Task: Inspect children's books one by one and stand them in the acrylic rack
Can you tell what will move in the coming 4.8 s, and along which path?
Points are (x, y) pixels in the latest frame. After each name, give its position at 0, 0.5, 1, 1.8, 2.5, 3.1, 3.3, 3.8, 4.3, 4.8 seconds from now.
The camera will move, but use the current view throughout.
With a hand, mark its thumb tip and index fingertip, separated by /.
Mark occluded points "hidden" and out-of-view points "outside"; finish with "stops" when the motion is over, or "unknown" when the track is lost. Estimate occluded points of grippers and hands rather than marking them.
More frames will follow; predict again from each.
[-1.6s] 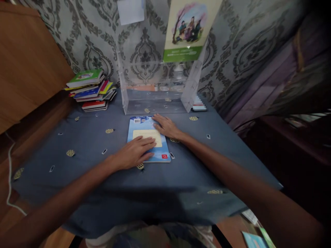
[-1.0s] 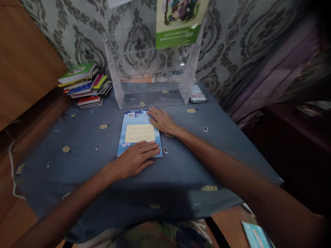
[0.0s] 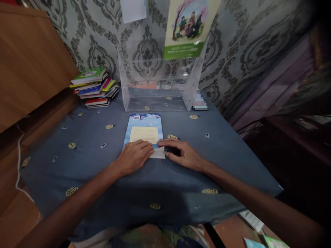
blue fairy-tale paperback book: (145, 134) (144, 133) (144, 133) (144, 133) (146, 131) (161, 131) (163, 115) (157, 136) stops
left hand: (154, 150)/(153, 150) (150, 155)/(152, 151) (127, 157)/(130, 142) (130, 159)/(132, 143) (137, 147)/(137, 138) (134, 128)/(135, 130) (133, 114)/(136, 125) (133, 130)/(133, 132) (140, 123)/(142, 118) (141, 123)/(145, 120)
right hand: (167, 151)/(156, 145) (166, 152)/(157, 150) (149, 163)/(144, 151) (145, 150)/(143, 151) (158, 149)/(150, 140) (173, 136)/(168, 133) (188, 105)/(186, 98) (165, 118)/(165, 114) (152, 128)/(144, 118) (167, 117)/(161, 110)

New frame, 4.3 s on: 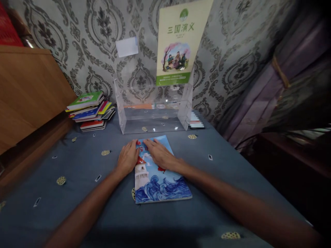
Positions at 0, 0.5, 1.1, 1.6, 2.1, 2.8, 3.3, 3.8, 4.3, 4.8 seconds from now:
blue fairy-tale paperback book: (159, 165) (159, 165) (159, 165) (150, 167) (150, 166) (149, 167) (148, 169) (145, 168) (146, 168) (148, 158)
left hand: (138, 148)/(139, 141) (139, 148)/(143, 143) (159, 146)/(162, 141) (174, 161)/(166, 153) (171, 154)/(166, 156) (172, 154)/(166, 157) (150, 143)/(154, 142) (140, 152)/(145, 146) (127, 195)/(133, 170) (152, 190)/(146, 175)
right hand: (151, 152)/(141, 142) (165, 140)/(158, 132) (167, 136)/(162, 129) (169, 135)/(164, 133) (170, 133)/(165, 136) (169, 133)/(165, 138) (167, 140)/(167, 146) (163, 145)/(163, 147) (163, 145)/(160, 145) (162, 144)/(157, 144)

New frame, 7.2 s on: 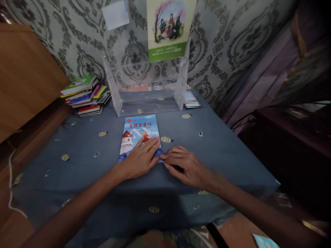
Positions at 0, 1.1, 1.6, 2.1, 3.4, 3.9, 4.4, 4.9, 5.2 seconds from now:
blue fairy-tale paperback book: (141, 137) (142, 133) (141, 130) (135, 111) (151, 152) (149, 151) (151, 139) (147, 120) (149, 132)
left hand: (159, 157)/(162, 143) (129, 121)/(128, 123) (126, 108)/(135, 117) (116, 111)/(127, 115) (137, 172)/(141, 154) (137, 166)/(139, 150) (132, 132)/(136, 134) (119, 116)/(124, 130) (128, 110)/(133, 118)
right hand: (165, 163)/(161, 166) (154, 131)/(154, 122) (150, 120)/(150, 121) (160, 111)/(153, 105) (154, 140)/(153, 128) (175, 188)/(164, 157) (172, 157)/(163, 144) (165, 128)/(162, 126) (161, 115)/(163, 116)

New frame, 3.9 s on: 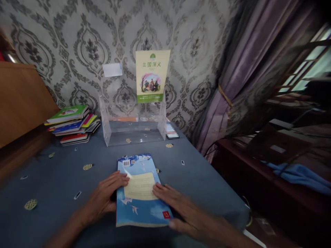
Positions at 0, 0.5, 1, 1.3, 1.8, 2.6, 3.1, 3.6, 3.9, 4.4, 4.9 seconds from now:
blue fairy-tale paperback book: (141, 186) (143, 174) (138, 158) (139, 168) (137, 173) stops
left hand: (126, 205)/(129, 185) (125, 167)/(126, 167) (114, 151)/(115, 163) (121, 144)/(124, 150) (123, 156)/(120, 154) (130, 156)/(134, 153) (142, 153)/(150, 149) (142, 153)/(150, 149) (143, 154)/(150, 151) (144, 165)/(153, 162) (149, 197)/(163, 193)
right hand: (168, 228)/(154, 191) (162, 191)/(153, 177) (154, 162)/(151, 159) (150, 149)/(151, 148) (143, 158)/(149, 159) (154, 152)/(150, 147) stops

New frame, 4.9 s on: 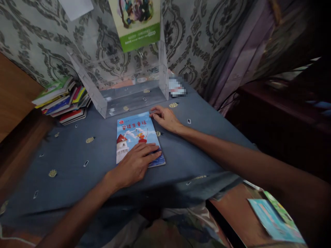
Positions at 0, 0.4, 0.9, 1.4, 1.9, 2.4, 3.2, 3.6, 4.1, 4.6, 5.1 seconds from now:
left hand: (149, 159)/(165, 155) (149, 167)/(166, 162) (154, 169)/(163, 164) (154, 169)/(162, 163) (141, 160)/(152, 157) (120, 157)/(123, 146) (119, 157)/(123, 146) (120, 157)/(124, 146) (118, 159)/(123, 148) (116, 163)/(122, 152) (117, 162)/(122, 150)
right hand: (153, 115)/(148, 112) (152, 120)/(147, 116) (148, 123)/(145, 121) (124, 133)/(121, 125) (140, 138)/(139, 128) (144, 157)/(144, 142) (144, 158)/(142, 145) (145, 159)/(143, 146) (145, 159)/(144, 150) (144, 162)/(143, 153) (146, 163)/(143, 153)

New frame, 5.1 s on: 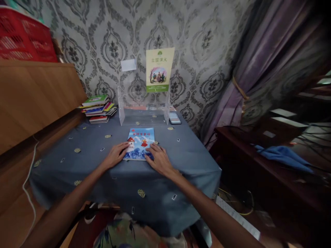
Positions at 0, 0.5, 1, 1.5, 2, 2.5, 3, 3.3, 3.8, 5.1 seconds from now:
blue fairy-tale paperback book: (140, 143) (142, 144) (142, 144) (140, 160) (139, 164) (149, 144) (141, 136) (141, 140) stops
left hand: (126, 150)/(130, 146) (134, 136)/(138, 132) (135, 135)/(139, 132) (132, 148)/(137, 144) (118, 183)/(131, 165) (129, 138)/(134, 136) unknown
right hand: (145, 156)/(144, 151) (146, 137)/(146, 133) (149, 133)/(147, 130) (148, 147)/(145, 142) (162, 174)/(151, 157) (157, 151)/(152, 144) (150, 135)/(151, 135) (149, 140)/(151, 137) (140, 135)/(134, 129) (148, 131)/(145, 126)

